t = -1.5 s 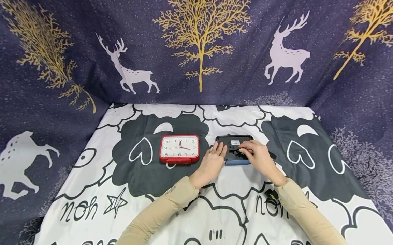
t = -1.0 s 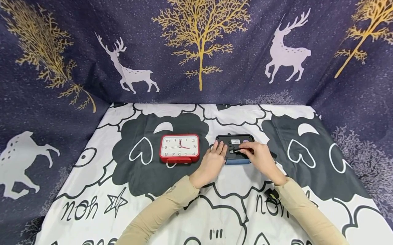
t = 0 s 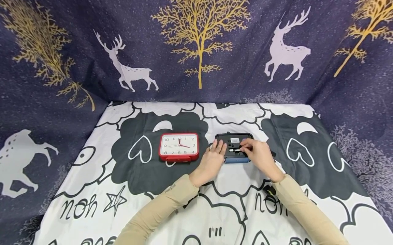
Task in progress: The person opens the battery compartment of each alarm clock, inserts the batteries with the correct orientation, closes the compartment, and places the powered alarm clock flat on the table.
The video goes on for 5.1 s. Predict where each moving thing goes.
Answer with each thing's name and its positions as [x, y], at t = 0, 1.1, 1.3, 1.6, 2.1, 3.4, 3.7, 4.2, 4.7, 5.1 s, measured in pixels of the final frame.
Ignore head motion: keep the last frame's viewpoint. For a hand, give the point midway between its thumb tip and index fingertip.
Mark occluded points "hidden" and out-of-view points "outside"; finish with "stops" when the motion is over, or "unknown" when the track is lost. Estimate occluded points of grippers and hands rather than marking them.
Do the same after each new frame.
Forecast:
black battery cover: [273, 154] [273, 154] [273, 154] [273, 154] hidden [266, 149] [266, 148] [266, 145] [263, 142] [258, 139]
right hand: [240, 148] [240, 148] [241, 147] [241, 148] [244, 144] [266, 151] [266, 150] [269, 145] [266, 140] [261, 139]

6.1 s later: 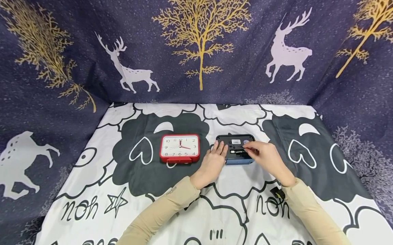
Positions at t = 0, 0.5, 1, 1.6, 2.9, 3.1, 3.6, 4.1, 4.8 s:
black battery cover: [245, 148] [238, 153] stops
right hand: [244, 149] [238, 154] [237, 153] [235, 153] [241, 153] stops

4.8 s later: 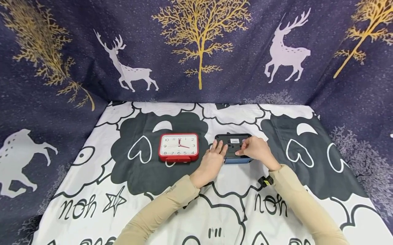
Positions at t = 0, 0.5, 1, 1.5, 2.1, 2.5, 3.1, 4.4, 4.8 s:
left hand: [226, 153] [226, 153] [226, 155] [227, 154] [218, 145] stops
right hand: [240, 154] [241, 154] [241, 153] [247, 143] [254, 141] [251, 143] [250, 143] [253, 140] [254, 139]

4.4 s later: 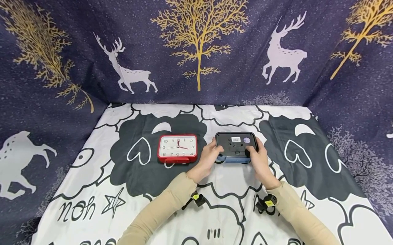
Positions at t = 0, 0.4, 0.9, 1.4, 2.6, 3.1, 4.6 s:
blue alarm clock: [236, 147] [236, 146] [237, 144] [238, 143] [240, 141] [238, 140] [231, 141]
right hand: [251, 141] [252, 140] [255, 138] [256, 137] [255, 135] [251, 136] [232, 141]

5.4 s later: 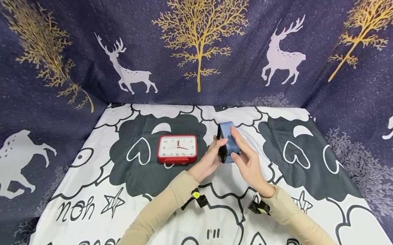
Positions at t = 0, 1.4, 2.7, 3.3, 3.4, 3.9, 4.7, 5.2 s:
blue alarm clock: [228, 142] [232, 142] [237, 141] [240, 141] [241, 141] [241, 141] [241, 144] [239, 145]
left hand: [220, 138] [229, 139] [222, 132] [223, 134] [224, 135] [222, 136] [225, 144] [224, 147]
right hand: [232, 142] [240, 142] [249, 144] [253, 141] [253, 140] [257, 139] [259, 139] [255, 141]

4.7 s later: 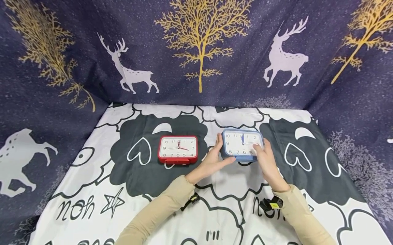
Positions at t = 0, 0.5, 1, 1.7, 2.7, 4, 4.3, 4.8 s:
blue alarm clock: [243, 145] [240, 146] [238, 148] [237, 149] [236, 150] [236, 152] stops
left hand: [226, 145] [225, 148] [224, 149] [223, 151] [222, 152] stops
right hand: [260, 141] [256, 142] [256, 144] [253, 144] [252, 145] [252, 148] stops

